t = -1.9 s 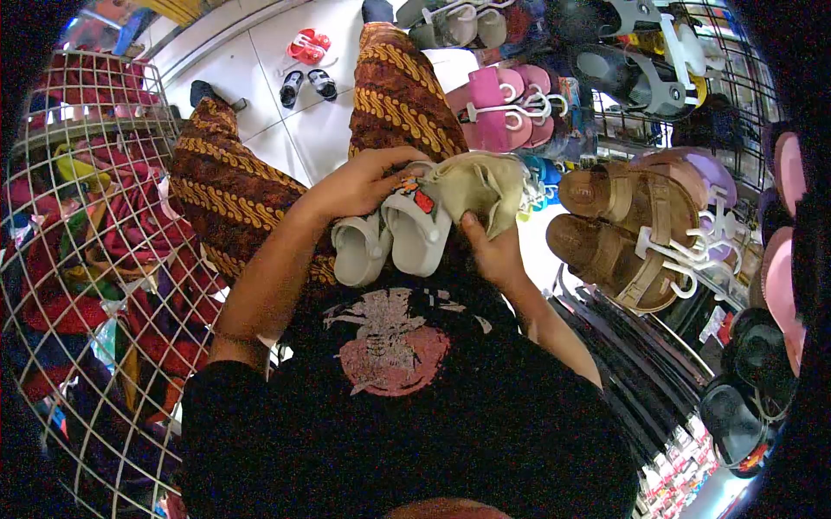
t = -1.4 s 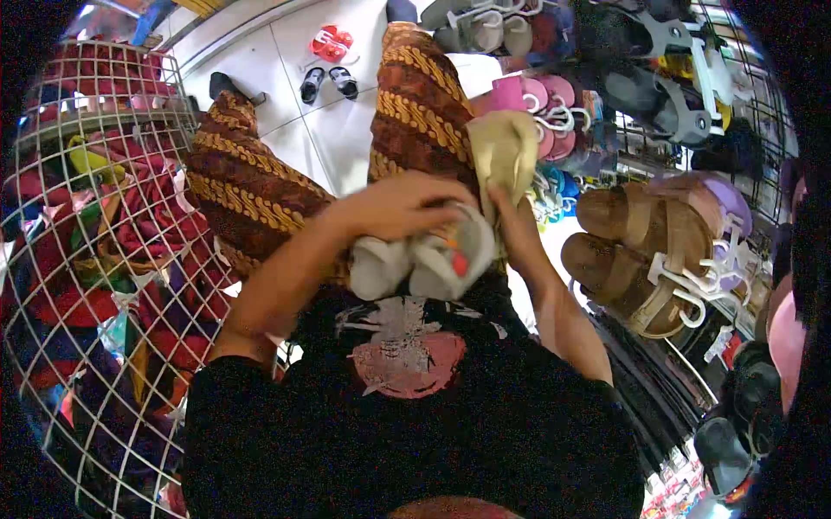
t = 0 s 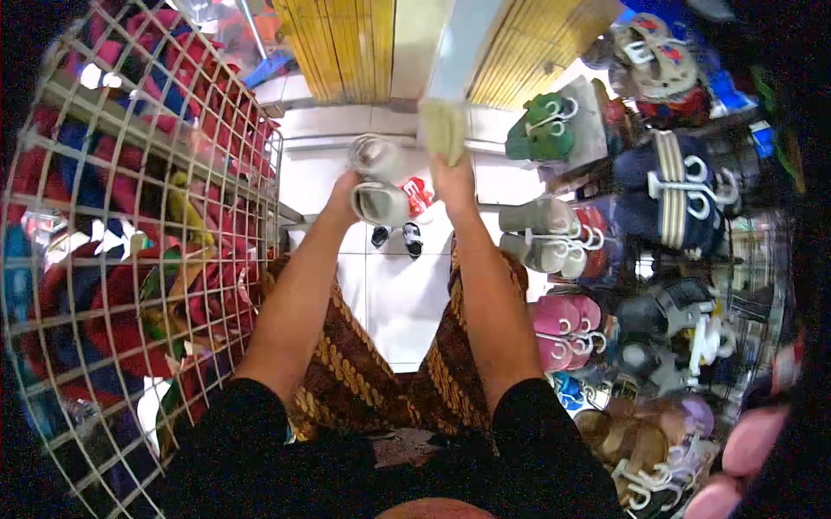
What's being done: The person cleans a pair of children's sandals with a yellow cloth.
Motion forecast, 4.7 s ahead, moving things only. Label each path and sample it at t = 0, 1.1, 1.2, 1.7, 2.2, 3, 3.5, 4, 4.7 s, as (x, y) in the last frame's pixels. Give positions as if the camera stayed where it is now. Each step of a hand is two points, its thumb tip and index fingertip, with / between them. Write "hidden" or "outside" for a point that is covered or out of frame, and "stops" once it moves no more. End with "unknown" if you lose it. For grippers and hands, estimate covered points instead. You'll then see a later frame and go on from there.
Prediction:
pair of light grey children's sandals: (378, 182) (385, 167) (381, 166) (371, 183) (389, 185) (453, 356) (433, 350) (428, 340) (428, 319)
yellow cloth: (444, 130) (441, 117) (448, 120) (436, 142) (433, 141) (525, 200) (505, 315) (496, 292) (484, 303)
left hand: (365, 156)/(381, 159) (375, 129)/(385, 136) (370, 127)/(382, 134) (362, 144)/(370, 150) (380, 142)/(390, 149) (419, 305)/(439, 289) (437, 305)/(453, 306) (431, 297)/(445, 294) (416, 276)/(427, 270)
right hand: (437, 155)/(450, 146) (433, 121)/(432, 139) (440, 121)/(438, 142) (431, 146)/(430, 166) (427, 140)/(428, 161) (520, 205)/(501, 223) (498, 321)/(502, 309) (487, 313)/(506, 297) (473, 328)/(494, 313)

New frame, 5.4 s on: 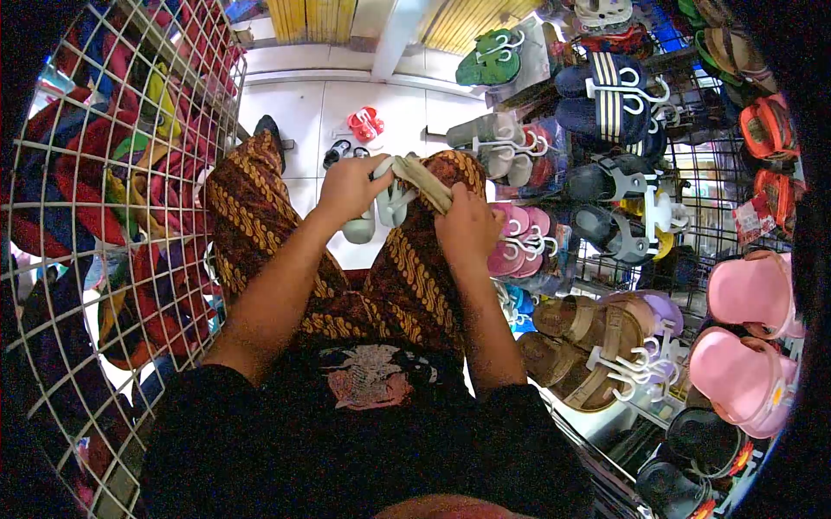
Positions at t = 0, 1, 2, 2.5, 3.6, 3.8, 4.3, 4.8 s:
pair of light grey children's sandals: (379, 201) (415, 192) (428, 212) (419, 199) (417, 194) (417, 195) (415, 196) (428, 194)
yellow cloth: (423, 183) (474, 220) (485, 211) (492, 219) (455, 232) (484, 223) (487, 223) (475, 221)
left hand: (392, 173)/(391, 157) (397, 160)/(398, 157) (434, 198)/(410, 182) (406, 168)/(399, 166) (399, 172)/(393, 165) (396, 170)/(391, 163) (396, 171)/(393, 164) (422, 191)/(395, 155)
right hand: (444, 211)/(459, 196) (473, 232)/(491, 233) (479, 235)/(502, 238) (489, 237)/(509, 233) (471, 265)/(477, 229) (486, 254)/(498, 220) (492, 251)/(506, 222) (478, 254)/(496, 225)

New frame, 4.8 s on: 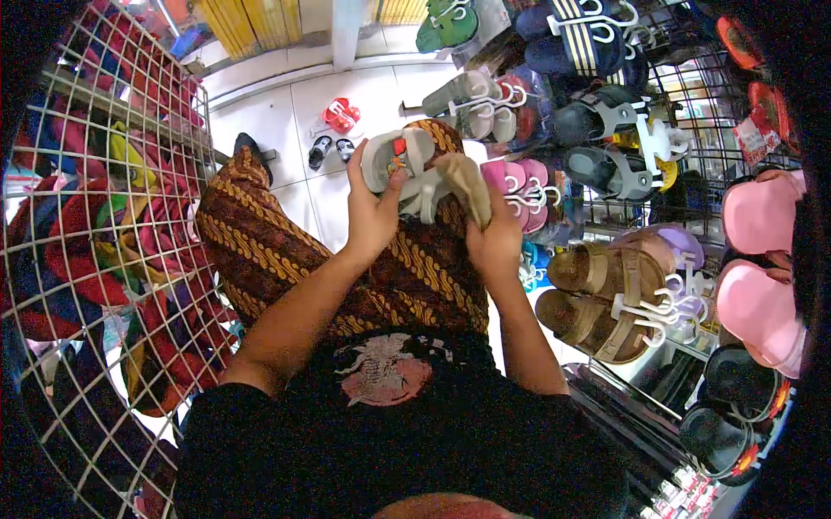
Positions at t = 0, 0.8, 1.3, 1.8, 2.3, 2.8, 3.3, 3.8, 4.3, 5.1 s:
pair of light grey children's sandals: (408, 173) (403, 183) (422, 222) (447, 267) (441, 271) (438, 266) (437, 268) (431, 266) (434, 265) (437, 267)
yellow cloth: (465, 188) (471, 201) (463, 258) (486, 315) (481, 320) (477, 312) (473, 311) (472, 311) (463, 297) (473, 292)
left hand: (400, 171)/(365, 142) (375, 147)/(386, 142) (416, 185)/(423, 184) (442, 216)/(442, 217) (426, 225)/(430, 229) (422, 224)/(429, 229) (417, 221)/(426, 223) (405, 223)/(417, 225) (402, 233)/(415, 218) (410, 293)/(418, 229)
right hand: (475, 221)/(487, 187) (465, 228)/(489, 189) (479, 296)/(471, 239) (506, 351)/(481, 296) (502, 353)/(477, 300) (496, 346)/(473, 291) (495, 344)/(471, 292) (490, 346)/(469, 293) (466, 322)/(471, 278) (464, 312)/(475, 277)

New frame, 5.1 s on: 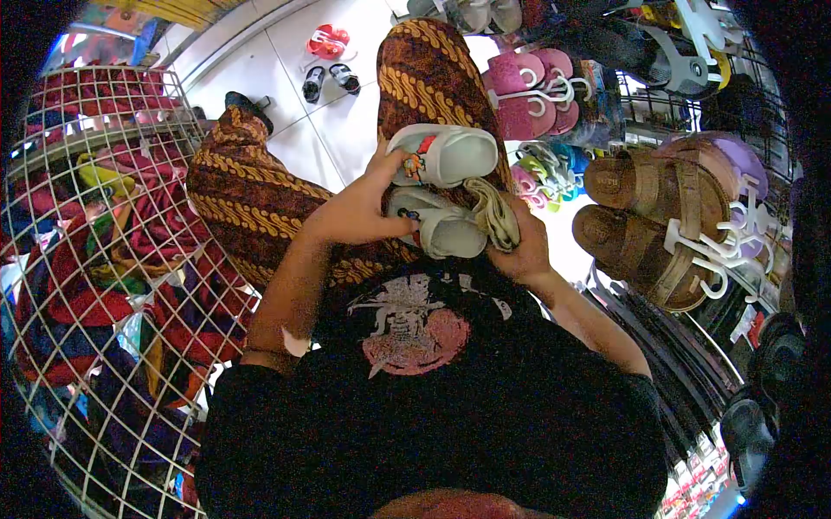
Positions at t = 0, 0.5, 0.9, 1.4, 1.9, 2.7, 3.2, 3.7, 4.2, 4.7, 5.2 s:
pair of light grey children's sandals: (439, 191) (444, 188) (450, 189) (466, 190) (439, 167) (255, 89) (284, 82) (281, 83) (272, 80) (274, 82) (280, 80)
yellow cloth: (493, 214) (495, 212) (493, 213) (494, 213) (506, 211) (325, 38) (313, 62) (324, 70) (324, 68) (302, 61) (306, 67)
left hand: (409, 228)/(409, 148) (420, 205)/(414, 140) (437, 196)/(445, 124) (449, 229)/(464, 165) (413, 190)/(415, 150) (246, 99)/(247, 83) (297, 80)/(291, 67) (297, 86)/(294, 76) (288, 80)/(272, 72) (274, 78)/(272, 76) (284, 79)/(279, 73)
right hand: (485, 239)/(493, 195) (486, 237)/(496, 193) (490, 240)/(494, 197) (490, 239)/(496, 199) (497, 237)/(510, 191) (314, 54)/(325, 37) (316, 65)/(314, 53) (307, 60)/(334, 57) (300, 62)/(315, 55) (305, 76)/(302, 53) (312, 73)/(298, 58)

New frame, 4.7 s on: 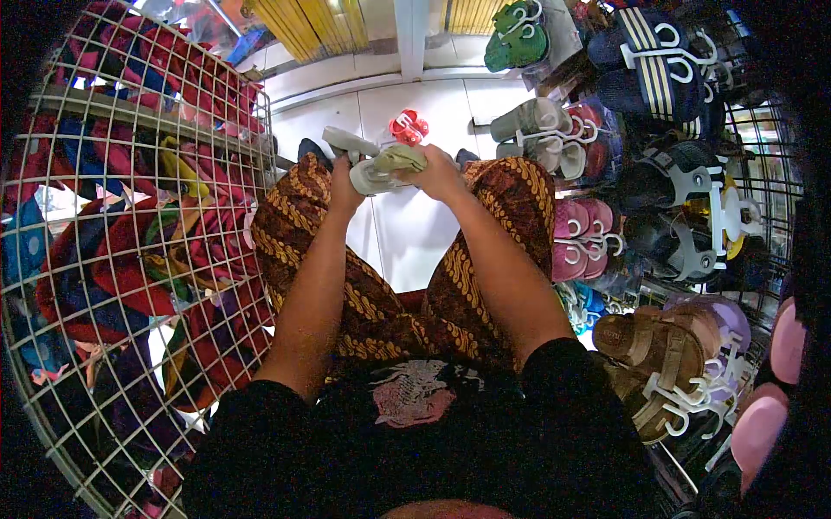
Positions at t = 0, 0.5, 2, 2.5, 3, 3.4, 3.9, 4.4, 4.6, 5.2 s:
pair of light grey children's sandals: (364, 162) (368, 162) (351, 154) (366, 175) (364, 173) (377, 174) (383, 173) (375, 165) (379, 164) (360, 162)
yellow cloth: (399, 161) (400, 167) (406, 174) (395, 173) (399, 174) (414, 182) stops
left hand: (365, 159)/(363, 155) (373, 163)/(369, 154) (364, 166)/(360, 150) (377, 176)/(374, 160) (369, 175)/(374, 165) (371, 169)/(391, 166) (396, 186)/(396, 165) (370, 157)/(380, 147) (373, 156)/(381, 148) (335, 156)/(349, 150)
right hand: (398, 177)/(401, 153) (403, 175)/(396, 157) (430, 180)/(430, 174) (391, 185)/(407, 166) (406, 187)/(415, 161) (414, 189)/(413, 164) (423, 180)/(428, 157) (405, 173)/(411, 167) (404, 168)/(410, 165) (402, 179)/(411, 181)

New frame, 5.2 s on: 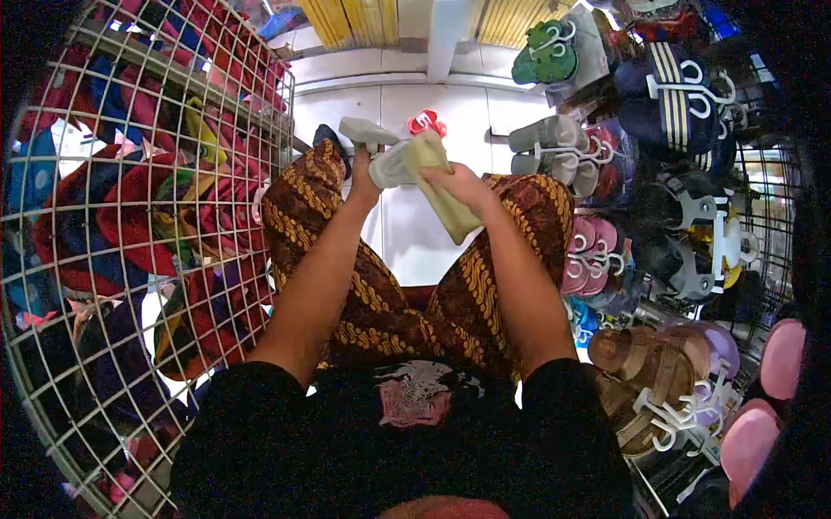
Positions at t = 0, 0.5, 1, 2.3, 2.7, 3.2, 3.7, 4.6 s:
pair of light grey children's sandals: (382, 152) (381, 152) (381, 151) (386, 151) (363, 146) (359, 141) (380, 145) (373, 147)
yellow cloth: (435, 179) (441, 175) (441, 175) (437, 170) (431, 179) (437, 163) (436, 159) (423, 180)
left hand: (359, 142)/(373, 139) (362, 143)/(377, 142) (359, 143)/(373, 137) (384, 144)/(385, 139) (354, 137)/(362, 136) (359, 132)/(365, 127) (364, 139)/(377, 140) (367, 137)/(374, 136)
right hand: (423, 174)/(429, 177) (430, 171)/(439, 175) (430, 174)/(441, 174) (433, 181)/(444, 168) (420, 182)/(425, 176) (433, 166)/(439, 145) (432, 166)/(434, 142) (411, 188)/(410, 170)

